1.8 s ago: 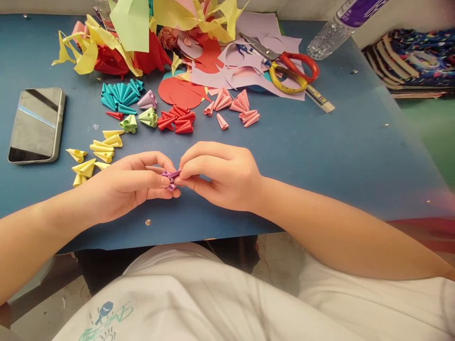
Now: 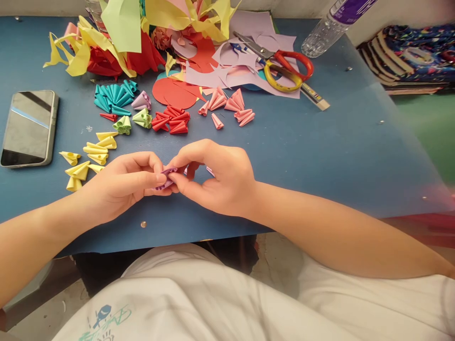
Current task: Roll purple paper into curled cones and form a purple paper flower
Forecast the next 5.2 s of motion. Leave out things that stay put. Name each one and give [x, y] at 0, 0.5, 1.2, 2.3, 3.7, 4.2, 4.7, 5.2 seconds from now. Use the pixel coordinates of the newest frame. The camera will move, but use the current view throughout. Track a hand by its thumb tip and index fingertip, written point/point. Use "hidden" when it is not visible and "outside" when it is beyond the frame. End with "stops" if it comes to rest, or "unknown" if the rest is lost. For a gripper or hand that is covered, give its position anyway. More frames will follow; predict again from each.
bunch of purple paper cones: [167, 179] [166, 179] [166, 182] [166, 185] [167, 186] [168, 190] stops
left hand: [172, 177]/[161, 180] [171, 181]/[167, 180] [170, 180]/[163, 186] [168, 180]/[164, 188] [161, 184]/[164, 187] [165, 189]/[163, 191] [166, 190]/[162, 195] [162, 189]/[162, 190]
right hand: [177, 172]/[173, 173] [178, 170]/[164, 171] [171, 175]/[164, 172] [170, 178]/[165, 173] [171, 178]/[167, 173] [176, 180]/[167, 189] [169, 187]/[166, 189] [171, 182]/[165, 183]

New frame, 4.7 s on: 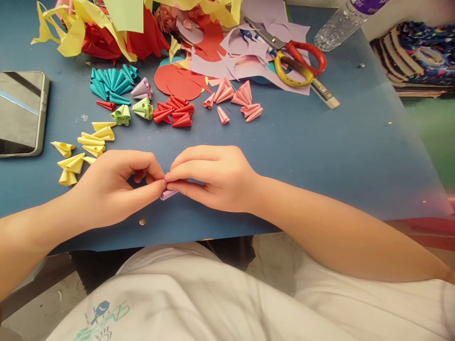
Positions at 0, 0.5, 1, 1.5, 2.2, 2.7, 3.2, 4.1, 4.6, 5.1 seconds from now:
left hand: [167, 187]/[162, 192] [162, 185]/[163, 187] [165, 181]/[167, 184] [165, 183]/[165, 186] [167, 187]/[164, 191] [166, 183]/[167, 184] [167, 187]/[164, 189] [178, 185]/[167, 185] [175, 175]/[164, 178] [175, 185]/[162, 186]
right hand: [170, 184]/[168, 186] [173, 179]/[167, 180] [171, 178]/[167, 179] [173, 180]/[169, 182] [176, 179]/[176, 188] [177, 177]/[170, 178] [174, 179]/[168, 186] [180, 177]/[173, 184] [182, 172]/[171, 177] [177, 177]/[173, 175]

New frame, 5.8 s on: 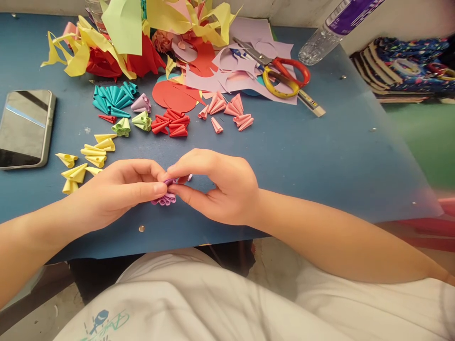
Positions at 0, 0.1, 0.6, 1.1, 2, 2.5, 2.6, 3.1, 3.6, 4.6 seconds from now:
bunch of purple paper cones: [166, 194] [167, 194] [167, 189] [170, 194] [167, 184] [168, 182] [169, 180] [168, 189] stops
left hand: [174, 188]/[169, 190] [174, 188]/[168, 190] [175, 187]/[170, 187] [182, 199]/[173, 190] [172, 183]/[172, 179] [172, 176]/[166, 177] [171, 175]/[169, 175] [175, 186]/[174, 185] [175, 187]/[174, 186] [175, 197]/[163, 189]
right hand: [173, 184]/[167, 179] [172, 185]/[173, 183] [178, 182]/[172, 194] [177, 182]/[174, 194] [175, 180]/[174, 185] [167, 193]/[175, 185] [168, 192]/[174, 187] [166, 203]/[171, 182] [166, 199]/[177, 189] [174, 185]/[161, 163]

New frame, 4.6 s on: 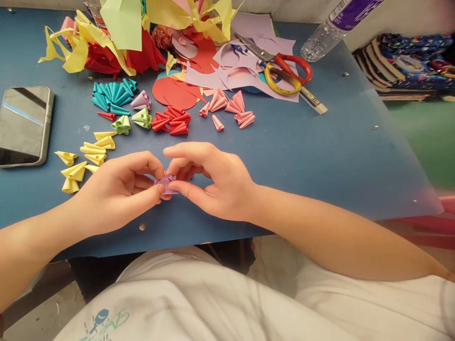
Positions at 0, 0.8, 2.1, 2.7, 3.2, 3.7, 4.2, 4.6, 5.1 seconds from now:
bunch of purple paper cones: [167, 185] [170, 186] [167, 191] [169, 196] [168, 196] [168, 196] [169, 198] [168, 194] [169, 189]
left hand: [176, 196]/[164, 187] [174, 189]/[166, 191] [167, 187]/[164, 194] [167, 186]/[162, 194] [166, 186]/[159, 194] [163, 184]/[163, 190] [164, 186]/[163, 191] [172, 187]/[173, 191] [174, 180]/[170, 178]
right hand: [175, 183]/[162, 160] [183, 178]/[171, 187] [169, 190]/[170, 194] [177, 182]/[166, 168] [178, 182]/[162, 174] [174, 182]/[165, 176] [171, 187]/[168, 182] [171, 184]/[171, 182] [179, 173]/[170, 181]

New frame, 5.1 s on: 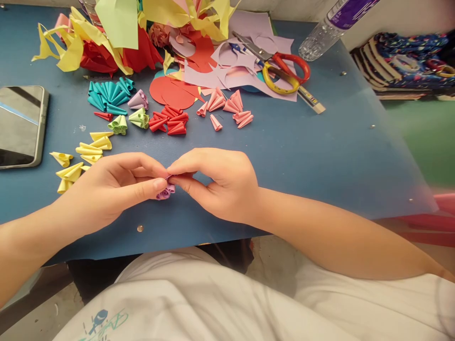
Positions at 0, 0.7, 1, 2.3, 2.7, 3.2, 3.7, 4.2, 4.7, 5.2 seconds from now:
bunch of purple paper cones: [166, 190] [166, 187] [168, 188] [167, 185] [166, 180] [162, 171] [159, 172] [157, 171] [163, 176] [167, 184]
single purple paper cone: hidden hidden hidden hidden hidden [181, 174] [181, 174] [173, 170] hidden hidden
left hand: [171, 181]/[168, 179] [170, 182]/[160, 182] [172, 187]/[163, 186] [167, 182]/[168, 179] [167, 181]/[167, 176] [167, 184]/[155, 172] [164, 169]/[153, 177] [161, 168]/[149, 168] [166, 171]/[157, 172] [171, 181]/[164, 182]
right hand: [177, 175]/[167, 182] [175, 179]/[172, 188] [177, 178]/[177, 188] [168, 189]/[172, 184] [169, 184]/[167, 180] [168, 183]/[171, 179] [193, 154]/[177, 155] [181, 173]/[171, 177] [166, 187]/[169, 183] [169, 191]/[165, 185]

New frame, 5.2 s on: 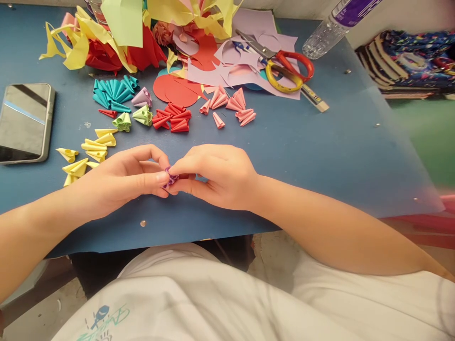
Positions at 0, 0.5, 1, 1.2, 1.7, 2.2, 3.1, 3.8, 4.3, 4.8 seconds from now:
bunch of purple paper cones: [171, 178] [167, 180] [167, 180] [167, 180] [168, 181] [166, 179] [167, 178] [164, 175] [168, 186] [169, 188]
left hand: [174, 175]/[167, 177] [179, 181]/[169, 182] [173, 185]/[165, 181] [172, 180]/[164, 179] [173, 183]/[164, 182] [173, 182]/[162, 182] [177, 182]/[173, 180] [170, 177]/[166, 175] [177, 189]/[166, 192] [177, 187]/[170, 189]
right hand: [172, 185]/[168, 179] [174, 188]/[175, 188] [175, 187]/[168, 183] [175, 186]/[169, 183] [170, 188]/[181, 186] [174, 182]/[177, 184] [168, 191]/[177, 183] [173, 177]/[170, 178] [170, 184]/[173, 178] [171, 181]/[175, 180]

